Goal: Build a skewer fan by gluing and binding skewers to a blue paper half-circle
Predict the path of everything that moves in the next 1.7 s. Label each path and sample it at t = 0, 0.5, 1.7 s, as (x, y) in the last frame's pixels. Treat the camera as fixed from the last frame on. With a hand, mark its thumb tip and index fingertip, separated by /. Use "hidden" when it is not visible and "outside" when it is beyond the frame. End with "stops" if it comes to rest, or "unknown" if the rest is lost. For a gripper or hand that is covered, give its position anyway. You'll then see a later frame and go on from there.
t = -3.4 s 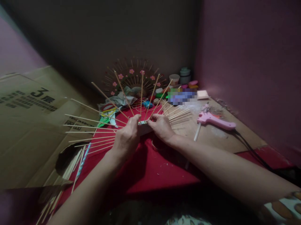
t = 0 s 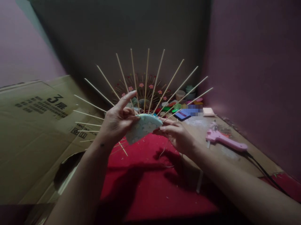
blue half-circle skewer fan: (143, 126) (150, 130) (164, 123)
left hand: (141, 118)/(138, 93) (148, 120)/(147, 95) unknown
right hand: (160, 128)/(155, 125) (154, 126)/(157, 127) (172, 121)/(172, 125)

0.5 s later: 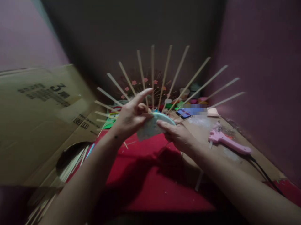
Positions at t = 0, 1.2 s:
blue half-circle skewer fan: (154, 125) (169, 119)
right hand: (160, 121)/(161, 123) (178, 118)/(177, 122)

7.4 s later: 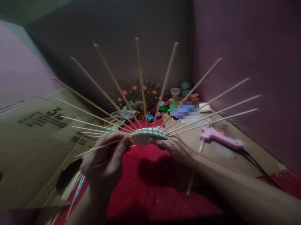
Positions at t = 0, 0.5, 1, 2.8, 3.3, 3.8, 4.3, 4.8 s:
single bamboo skewer: (103, 146) (119, 142) (128, 152) (108, 149) (119, 148) (135, 142) (119, 148) (131, 146)
left hand: (125, 139)/(127, 138) (136, 140)/(137, 137) (138, 142)/(141, 140) (127, 143)/(126, 140) (135, 143)/(138, 140) (139, 140)/(144, 142) (136, 142)/(139, 138) (142, 141)/(146, 139)
right hand: (155, 140)/(145, 144) (154, 143)/(151, 149) (152, 143)/(146, 149) (154, 143)/(154, 151) (155, 144)/(152, 151) (151, 144)/(148, 146) (154, 143)/(160, 148) (152, 144)/(150, 144)

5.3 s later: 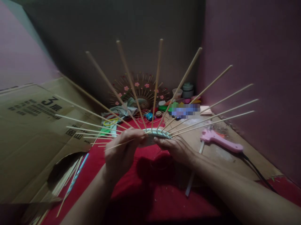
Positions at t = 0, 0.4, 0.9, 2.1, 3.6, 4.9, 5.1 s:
single bamboo skewer: (125, 142) (109, 137) (121, 139) (121, 137) (117, 139) stops
left hand: (139, 137)/(144, 134) (129, 133)/(131, 132) (136, 135)/(139, 134) (136, 134)/(138, 133) (135, 135)/(137, 133) (131, 135)/(133, 134) (133, 134)/(135, 134)
right hand: (157, 140)/(157, 149) (158, 134)/(165, 141) (157, 136)/(165, 139) (157, 136)/(167, 140) (156, 135)/(169, 142) (161, 131)/(162, 129) (161, 132)/(162, 131)

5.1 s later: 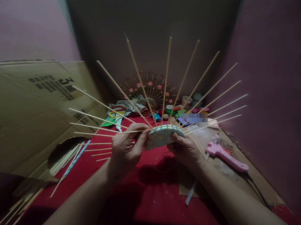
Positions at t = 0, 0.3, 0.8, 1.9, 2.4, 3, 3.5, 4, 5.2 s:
blue half-circle skewer fan: (164, 136) (164, 137) (163, 136) (166, 133) (165, 134) (166, 131) (167, 132) stops
single bamboo skewer: (132, 131) (132, 132) (126, 130) (130, 128) (133, 131) (123, 133) (135, 131) (139, 132) (137, 136)
left hand: (148, 131)/(150, 131) (148, 133)/(151, 133) (141, 129)/(143, 131) (143, 129)/(145, 129) (146, 130)/(150, 131) (139, 131)/(142, 131) (147, 132)/(150, 131) (150, 133)/(153, 135) (149, 134)/(152, 135)
right hand: (173, 135)/(172, 134) (171, 136)/(172, 137) (172, 134)/(172, 134) (179, 128)/(176, 126) (178, 129)/(174, 127) (179, 126)/(177, 127) (173, 133)/(178, 133) (174, 133)/(176, 133) (173, 135)/(175, 133)

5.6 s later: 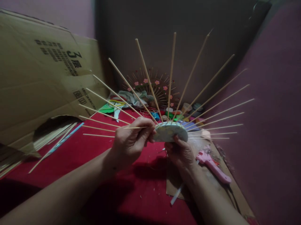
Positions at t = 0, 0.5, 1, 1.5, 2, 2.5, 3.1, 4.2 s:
blue half-circle skewer fan: (169, 133) (169, 133) (169, 131) (171, 129) (171, 129) (163, 129) (155, 129) (155, 130)
single bamboo skewer: (137, 128) (140, 127) (129, 123) (138, 127) (136, 122) (139, 113) hidden hidden
thin piece of twine: (157, 162) (157, 162) (157, 162) (157, 162) (157, 162) (157, 162) (159, 152) (163, 147)
left hand: (153, 129)/(155, 129) (153, 129)/(156, 130) (148, 125)/(150, 125) (152, 127)/(155, 126) (150, 124)/(154, 122) (137, 116)/(144, 109) (149, 122)/(150, 118) (149, 140)/(152, 142)

